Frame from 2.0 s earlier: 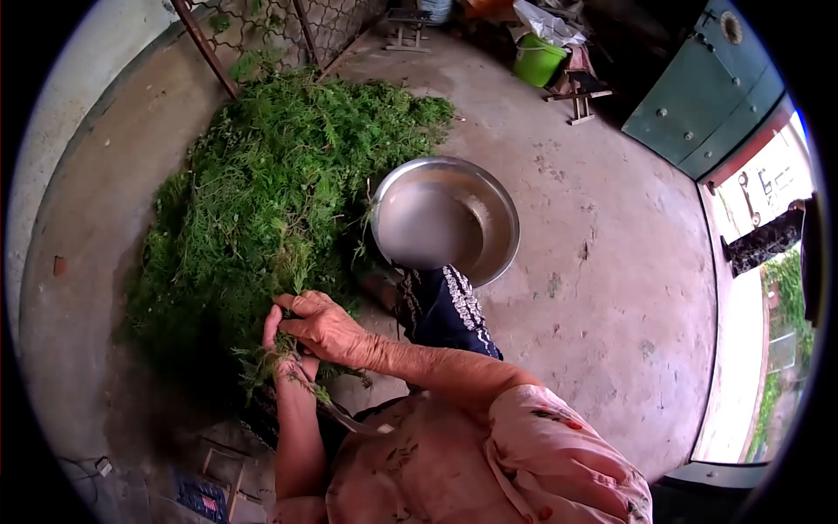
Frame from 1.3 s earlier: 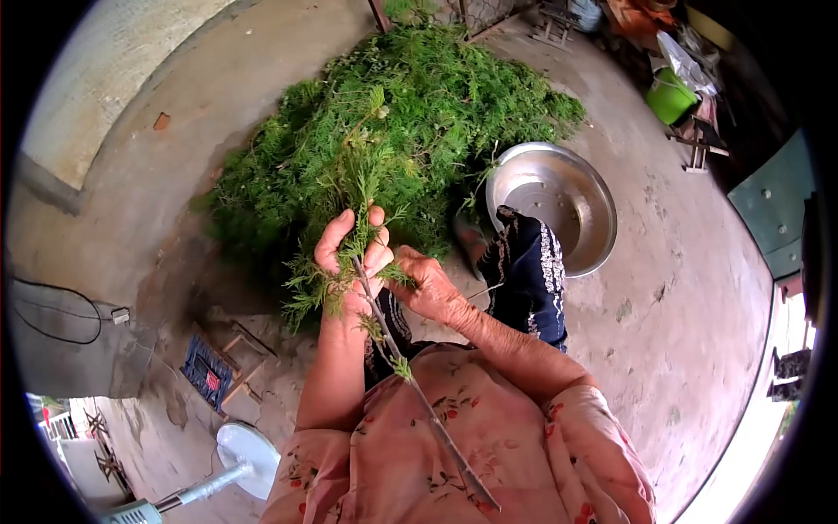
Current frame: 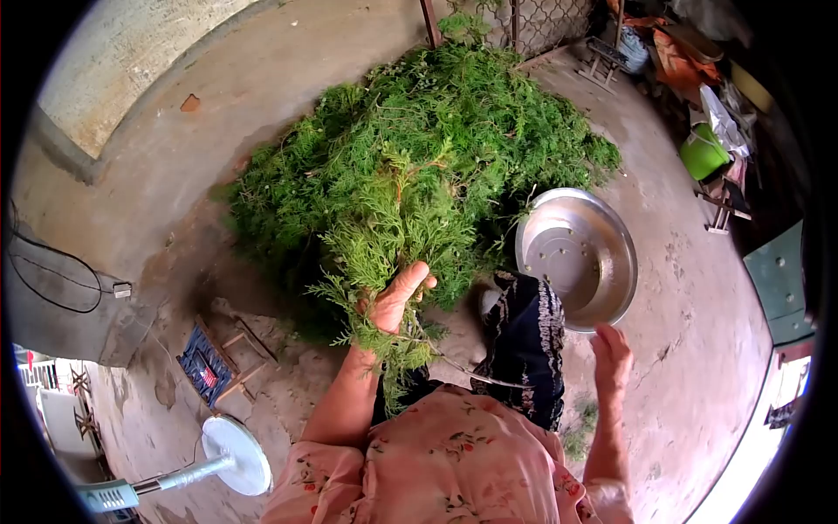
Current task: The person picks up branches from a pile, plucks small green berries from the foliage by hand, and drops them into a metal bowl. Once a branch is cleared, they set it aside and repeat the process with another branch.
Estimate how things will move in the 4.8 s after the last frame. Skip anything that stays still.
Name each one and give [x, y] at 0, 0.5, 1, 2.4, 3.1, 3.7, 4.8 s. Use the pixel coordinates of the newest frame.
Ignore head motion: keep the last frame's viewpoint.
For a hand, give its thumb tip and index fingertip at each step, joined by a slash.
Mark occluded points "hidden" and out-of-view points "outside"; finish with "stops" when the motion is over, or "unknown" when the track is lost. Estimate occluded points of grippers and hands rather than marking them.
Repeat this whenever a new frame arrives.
long leafy cypress branch: [390, 275] [382, 295] [391, 304] [442, 315] [443, 316] [448, 331] [445, 310]
left hand: [410, 266]/[422, 260] [406, 289]/[405, 267] [409, 288]/[406, 276] [456, 304]/[443, 291] [454, 309]/[443, 290] [446, 321]/[448, 302] [448, 292]/[445, 279]
right hand: [596, 344]/[600, 333] [430, 276]/[427, 255] [433, 291]/[430, 269] [451, 314]/[453, 285] [452, 313]/[455, 283] [466, 296]/[461, 298] [501, 274]/[489, 267]

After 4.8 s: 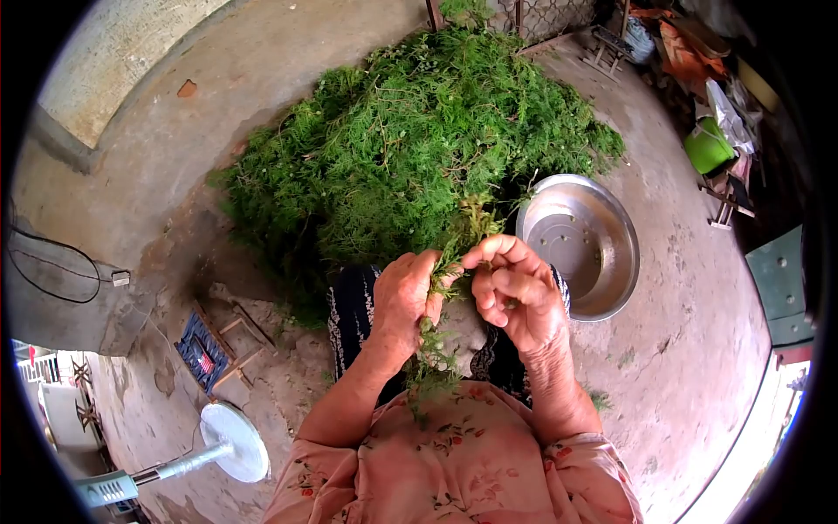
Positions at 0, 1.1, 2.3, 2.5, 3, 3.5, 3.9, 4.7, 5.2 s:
long leafy cypress branch: [440, 295] [435, 287] [448, 272] [449, 274] [445, 273] [448, 270] [449, 270] [469, 275] [424, 253]
left hand: [444, 277]/[440, 263] [445, 233]/[435, 243] [458, 275]/[457, 253] [457, 270]/[458, 259] [452, 267]/[452, 271] [458, 260]/[461, 259] [454, 260]/[456, 255] [476, 272]/[473, 265] [391, 232]/[406, 242]
right hand: [499, 258]/[487, 250] [478, 283]/[466, 278] [501, 260]/[494, 260] [494, 262]/[487, 248] [473, 264]/[466, 253] [476, 272]/[470, 246] [489, 271]/[478, 247] [508, 249]/[501, 257] [578, 286]/[587, 290]

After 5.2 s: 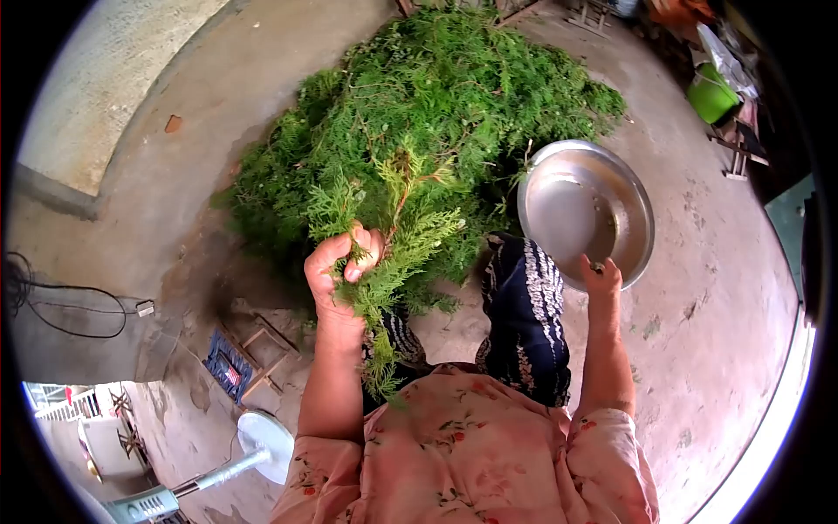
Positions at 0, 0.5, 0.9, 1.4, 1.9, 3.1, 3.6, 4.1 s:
long leafy cypress branch: [382, 255] [404, 271] [409, 287] [412, 278] [407, 284] [397, 214] [374, 215] [365, 224]
left hand: [346, 240]/[363, 247] [382, 251]/[410, 258] [417, 271]/[432, 257] [428, 275]/[427, 261] [437, 259]/[436, 259] [411, 185]/[414, 183] [382, 180]/[383, 182] [382, 193]/[383, 192]
right hand: [587, 259]/[598, 263] [609, 224]/[604, 216] [446, 271]/[443, 256] [435, 278]/[436, 245] [443, 260]/[437, 240] [433, 163]/[427, 167] [552, 169]/[572, 148] [520, 297]/[530, 290]

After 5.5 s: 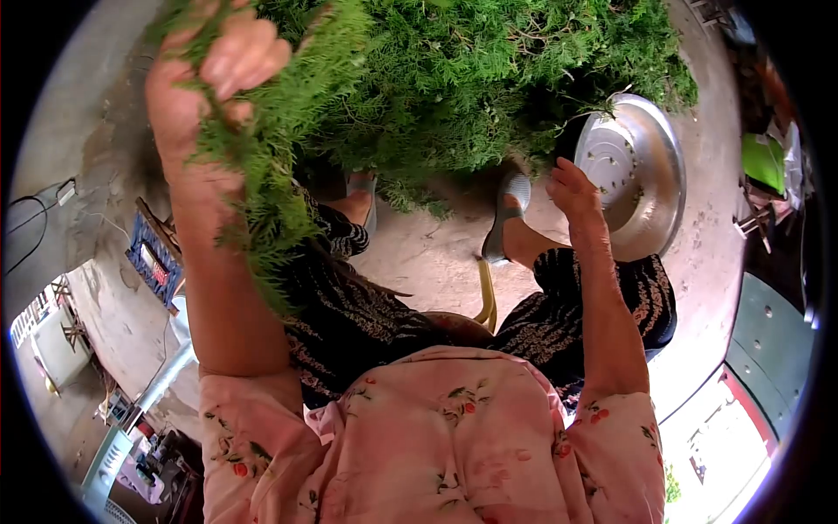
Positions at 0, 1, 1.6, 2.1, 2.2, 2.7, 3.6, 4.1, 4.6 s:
long leafy cypress branch: [275, 131] [232, 100] [497, 6] outside outside outside outside outside outside
left hand: outside [114, 31]/[148, 39] outside outside outside outside outside outside outside
right hand: [552, 184]/[557, 162] [391, 42]/[363, 100] [499, 12]/[535, 46] [482, 24]/outside [519, 4]/outside outside outside outside outside

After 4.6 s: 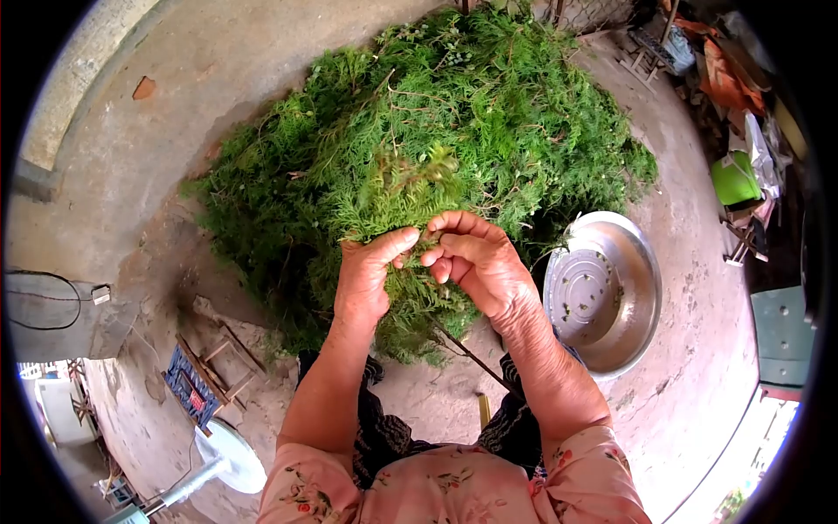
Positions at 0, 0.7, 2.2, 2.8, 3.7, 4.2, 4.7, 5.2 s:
long leafy cypress branch: [406, 249] [390, 245] [407, 248] [419, 251] [419, 261] stops
left hand: [413, 233]/[407, 222] [396, 221]/[382, 209] [423, 241]/[423, 233] [431, 250]/[430, 248] [389, 213]/[414, 216] [407, 235]/[425, 221] [421, 247]/[420, 236] [430, 247]/[428, 236]
right hand: [444, 228]/[438, 227] [464, 226]/[448, 233] [490, 207]/[478, 209] [470, 233]/[465, 218] [599, 261]/[599, 259] [495, 214]/[481, 200] [458, 243]/[459, 216] [456, 243]/[455, 229]

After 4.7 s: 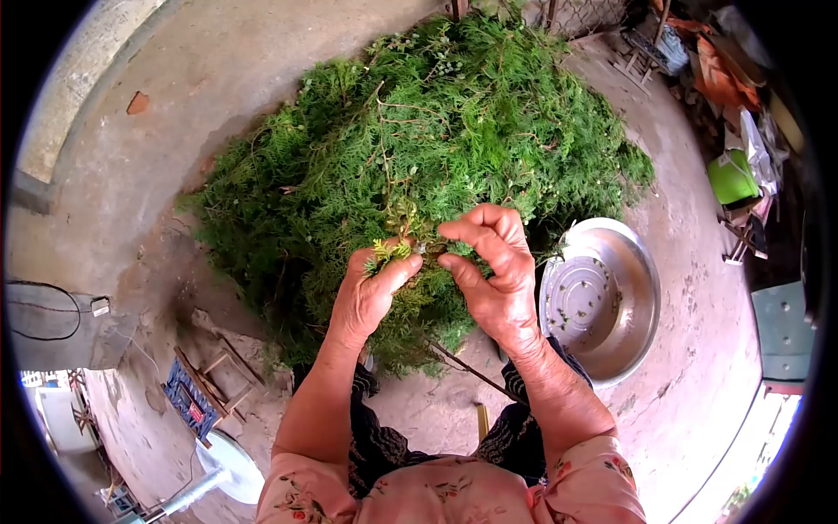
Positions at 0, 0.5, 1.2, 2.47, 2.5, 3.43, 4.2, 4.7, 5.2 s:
long leafy cypress branch: [409, 282] [409, 281] [413, 282] [416, 282] [416, 282] [419, 285] [423, 290] stops
left hand: [407, 264]/[407, 252] [417, 263]/[415, 253] [426, 267]/[425, 260] [429, 257]/[430, 253] [430, 258]/[431, 254] [423, 260]/[420, 266] [421, 261]/[427, 268] [427, 261]/[426, 269] [422, 267]/[423, 268]
right hand: [444, 260]/[443, 234] [441, 261]/[440, 246] [464, 242]/[461, 227] [445, 247]/[437, 232] [445, 249]/[437, 234] [439, 264]/[438, 245] [473, 233]/[452, 231] [441, 254]/[437, 243] [453, 255]/[437, 252]

